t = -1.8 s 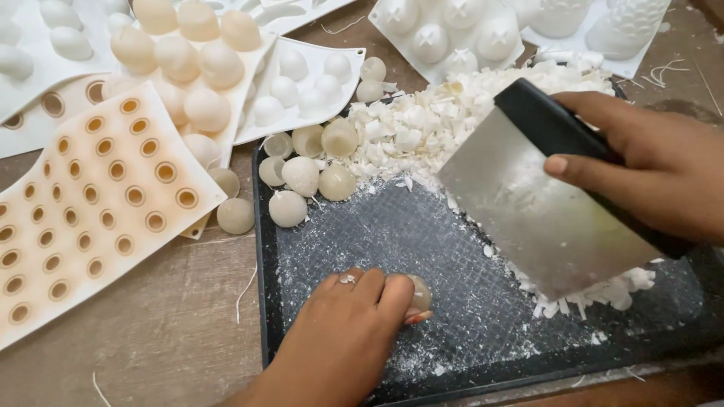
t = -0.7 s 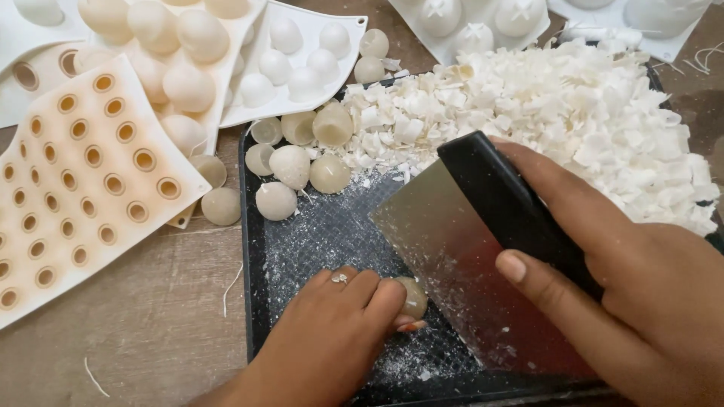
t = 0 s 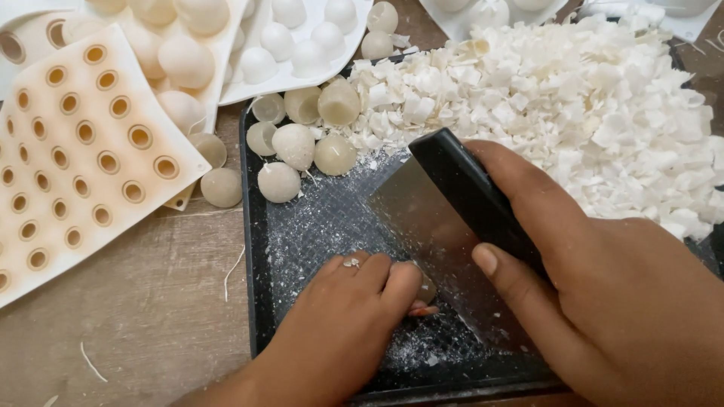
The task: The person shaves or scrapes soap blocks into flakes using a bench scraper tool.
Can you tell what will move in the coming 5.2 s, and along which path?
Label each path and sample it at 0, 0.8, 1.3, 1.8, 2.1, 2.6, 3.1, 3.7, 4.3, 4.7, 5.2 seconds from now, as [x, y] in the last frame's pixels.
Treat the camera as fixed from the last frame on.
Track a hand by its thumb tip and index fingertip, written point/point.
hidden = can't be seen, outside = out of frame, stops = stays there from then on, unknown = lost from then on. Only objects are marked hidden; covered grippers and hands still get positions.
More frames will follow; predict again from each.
metal bench scraper with black handle: [462, 237] [414, 220] [397, 218] [429, 220] [542, 178] [595, 183] [477, 238] [441, 228] [406, 219] [394, 226] [400, 221]
left hand: [421, 311]/[400, 295] [408, 309]/[402, 295] [397, 308]/[409, 286] [417, 310]/[403, 297] [421, 309]/[405, 294] [425, 308]/[398, 302] [436, 318]/[404, 311] [433, 316]/[413, 302] [423, 320]/[421, 300] [429, 317]/[423, 295] [428, 318]/[419, 291]
right hand: [483, 264]/[474, 151] [435, 269]/[430, 155] [427, 288]/[411, 161] [440, 245]/[437, 133] [558, 167]/[562, 83] [624, 171]/[632, 59] [505, 287]/[498, 167] [471, 303]/[459, 187] [459, 313]/[433, 189] [456, 311]/[414, 193] [448, 297]/[422, 180]

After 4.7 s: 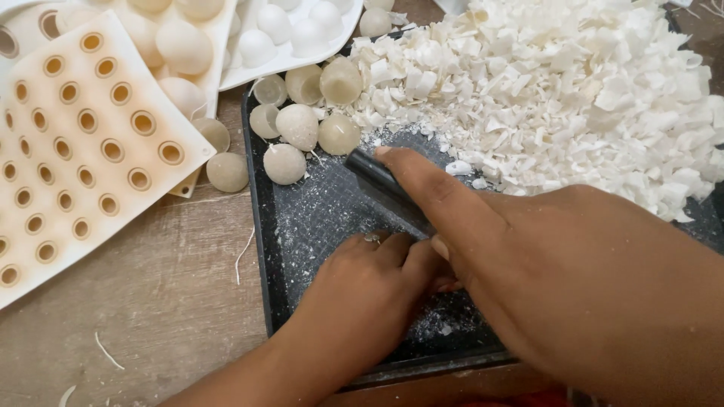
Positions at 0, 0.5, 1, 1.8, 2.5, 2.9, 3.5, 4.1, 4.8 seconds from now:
metal bench scraper with black handle: [396, 194] [402, 189] [402, 182] [569, 115] [461, 180] [446, 173] [422, 159] [397, 161] [513, 147]
left hand: [435, 284]/[429, 263] [435, 285]/[424, 259] [434, 281]/[419, 265] [424, 274]/[411, 255] [443, 279]/[412, 263] [443, 277]/[416, 260] [427, 273]/[421, 258] [424, 271]/[422, 257] [447, 276]/[416, 262]
right hand: [463, 274]/[414, 160] [455, 261]/[422, 146] [443, 231]/[412, 133] [557, 99]/outside [496, 210]/[474, 106] [468, 219]/[458, 105] [454, 218]/[431, 112] [440, 224]/[404, 126] [517, 142]/[518, 31]

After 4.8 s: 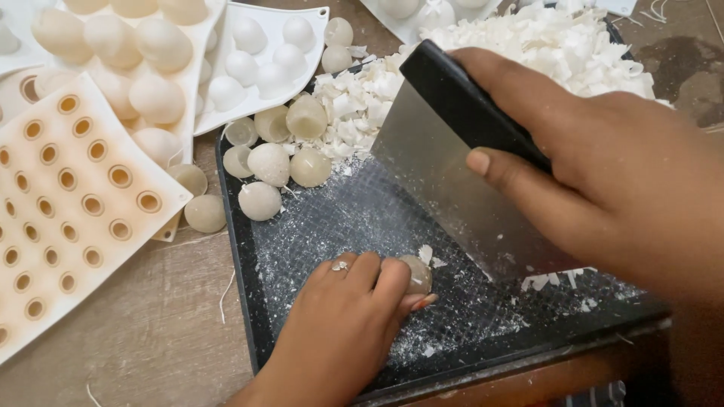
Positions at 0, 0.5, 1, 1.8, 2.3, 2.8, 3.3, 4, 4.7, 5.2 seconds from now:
metal bench scraper with black handle: [466, 172] [421, 203] [447, 188] [437, 201] [414, 203] [389, 189] [456, 183] [432, 208] [401, 201] [468, 174]
right hand: [467, 168]/[457, 66] [437, 222]/[414, 120] [470, 210]/[449, 114] [475, 220]/[454, 111] [435, 234]/[426, 120] [410, 240]/[398, 128] [467, 166]/[462, 85] [459, 216]/[440, 114] [420, 236]/[413, 126] [476, 159]/[474, 68]

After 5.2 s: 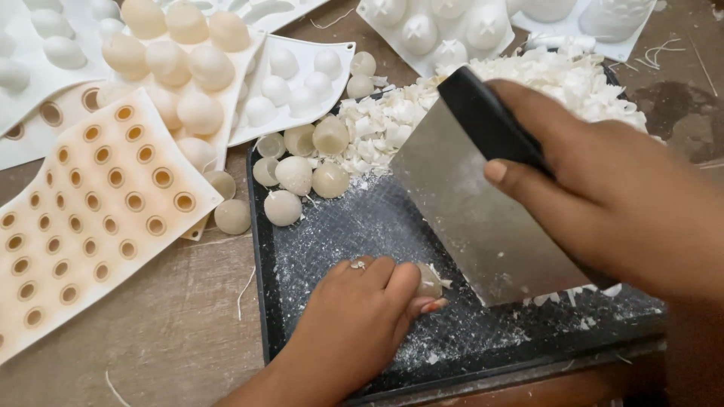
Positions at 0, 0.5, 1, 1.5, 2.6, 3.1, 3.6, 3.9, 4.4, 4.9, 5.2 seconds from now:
metal bench scraper with black handle: [484, 194] [455, 219] [447, 218] [448, 205] [459, 185] [536, 146] [447, 201] [433, 213] [424, 215] [387, 205] [437, 217]
translucent beige soap ball: [427, 283] [427, 283] [428, 283] [427, 282] [425, 281] [420, 285] [410, 281] [419, 282] [422, 283] [419, 278] [426, 286]
left hand: [434, 304]/[401, 297] [431, 308]/[404, 296] [430, 306]/[405, 297] [435, 306]/[406, 297] [433, 305]/[404, 294] [414, 301]/[405, 257] [412, 304]/[385, 278] [422, 305]/[398, 290] [411, 310]/[405, 290] [408, 310]/[412, 287] [431, 314]/[412, 299]
right hand: [493, 180]/[494, 100] [475, 222]/[466, 138] [464, 226]/[460, 143] [472, 214]/[470, 119] [479, 210]/[479, 109] [546, 138]/[544, 31] [460, 217]/[457, 115] [450, 234]/[446, 132] [449, 252]/[441, 146] [427, 279]/[406, 172] [446, 228]/[440, 136]

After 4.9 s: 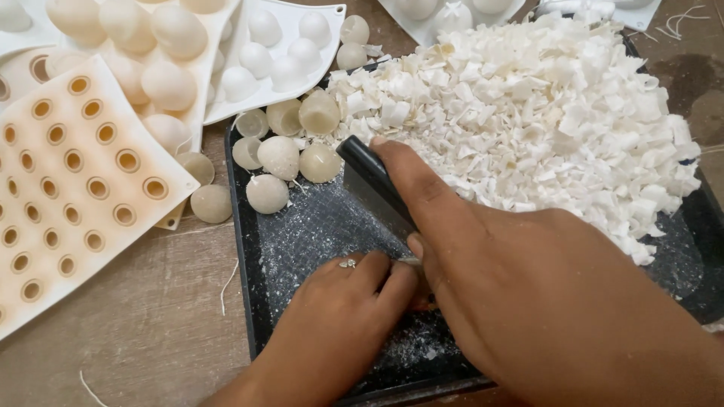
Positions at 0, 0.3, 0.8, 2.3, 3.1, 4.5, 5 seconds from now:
metal bench scraper with black handle: [380, 192] [436, 206] [434, 214] [479, 180] [536, 151] [546, 162] [552, 158]
translucent beige soap ball: [414, 271] [422, 280] [422, 284] [421, 287] [415, 286] [414, 279] [419, 254]
left hand: [402, 305]/[407, 281] [427, 310]/[406, 295] [431, 313]/[405, 296] [438, 328]/[392, 298] [432, 311]/[389, 294] [427, 299]/[384, 291] [426, 275]/[394, 272]
right hand: [423, 275]/[401, 155] [445, 219]/[439, 114] [462, 242]/[445, 119] [507, 182]/[504, 78] [525, 127]/[526, 53] [532, 144]/[521, 67] [570, 144]/[564, 47]

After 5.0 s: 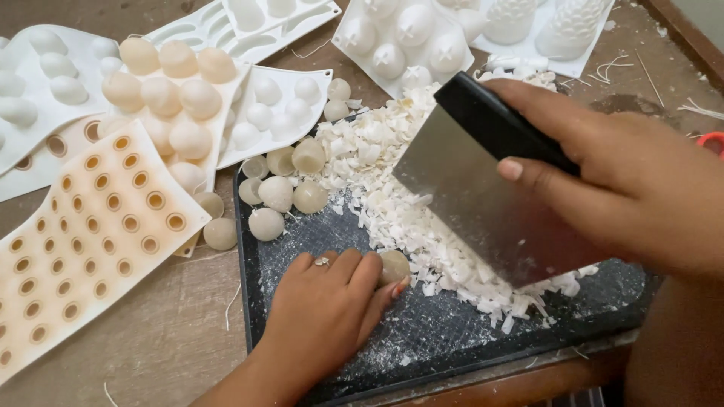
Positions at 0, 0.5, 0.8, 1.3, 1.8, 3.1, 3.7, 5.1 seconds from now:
metal bench scraper with black handle: [498, 183] [457, 192] [441, 196] [399, 181] [542, 132] [429, 183] [456, 193] [410, 172]
translucent beige soap ball: [391, 268] [426, 249] [432, 253] [430, 253] [428, 253] [442, 253] [438, 256] hidden
left hand: [398, 287]/[370, 285] [424, 265]/[404, 258] [425, 271]/[410, 258] [426, 264]/[409, 253] [420, 271]/[405, 268] [440, 267]/[424, 260] [432, 271]/[415, 265] [422, 271]/[422, 255]
right hand: [508, 171]/[500, 94] [465, 192]/[464, 102] [457, 211]/[450, 117] [423, 215]/[413, 129] [559, 123]/[555, 43] [441, 207]/[442, 130] [468, 197]/[473, 103] [448, 247]/[426, 130]

